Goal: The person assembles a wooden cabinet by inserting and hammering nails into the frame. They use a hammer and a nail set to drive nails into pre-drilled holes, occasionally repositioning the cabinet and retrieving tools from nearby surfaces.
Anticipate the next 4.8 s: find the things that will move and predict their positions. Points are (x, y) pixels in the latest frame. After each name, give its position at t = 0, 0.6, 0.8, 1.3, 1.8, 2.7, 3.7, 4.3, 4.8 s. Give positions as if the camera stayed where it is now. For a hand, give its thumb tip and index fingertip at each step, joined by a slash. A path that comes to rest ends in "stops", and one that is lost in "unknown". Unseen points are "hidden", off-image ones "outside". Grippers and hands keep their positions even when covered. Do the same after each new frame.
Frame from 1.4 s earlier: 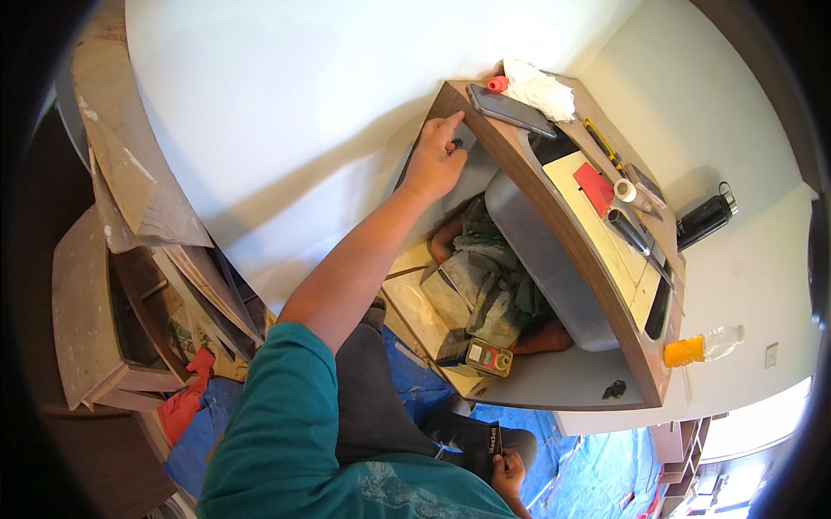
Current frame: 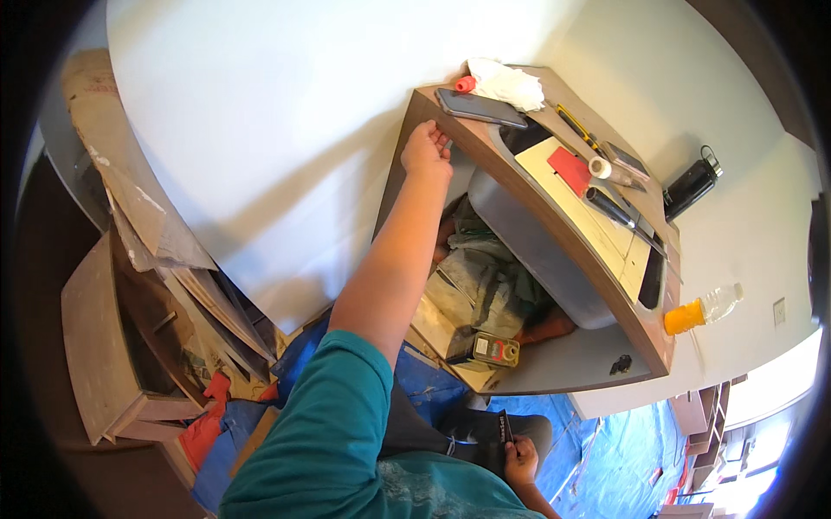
small printed nail box: (505, 429) (506, 429) (508, 429) (508, 411) (482, 411) (433, 350) (425, 344) stops
claw hammer: hidden hidden hidden hidden outside (557, 446) (419, 160) (426, 149) (417, 154)
left hand: (431, 121)/(434, 124) (443, 136)/(444, 139) (454, 157)/(451, 164) (475, 402)/(485, 393) (458, 387)/(455, 390) (437, 363)/(433, 367) (435, 355)/(433, 361) stops
right hand: (510, 445)/(512, 452) (506, 445)/(507, 450) (508, 445)/(507, 449) (504, 420)/(490, 425) (539, 502)/(536, 504) (549, 462)/(553, 464) (436, 182)/(445, 189) (440, 171)/(446, 178) (435, 175)/(444, 185)

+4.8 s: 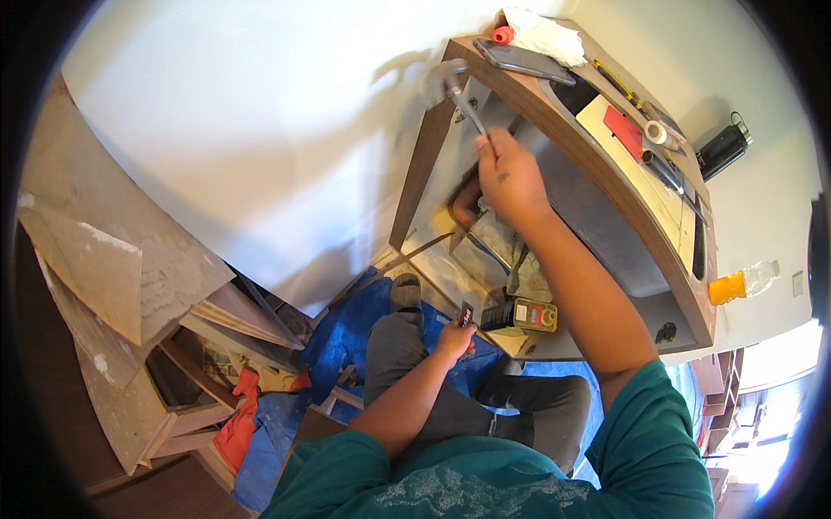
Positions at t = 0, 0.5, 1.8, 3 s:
small printed nail box: (465, 315) (465, 315) (330, 410) (340, 459)
left hand: (476, 326)/(473, 333) (475, 326)/(472, 333) (325, 423)/(312, 402) (406, 366)/(389, 345)
right hand: (483, 137)/(491, 148) (483, 141)/(489, 150) outside (561, 441)/(578, 427)

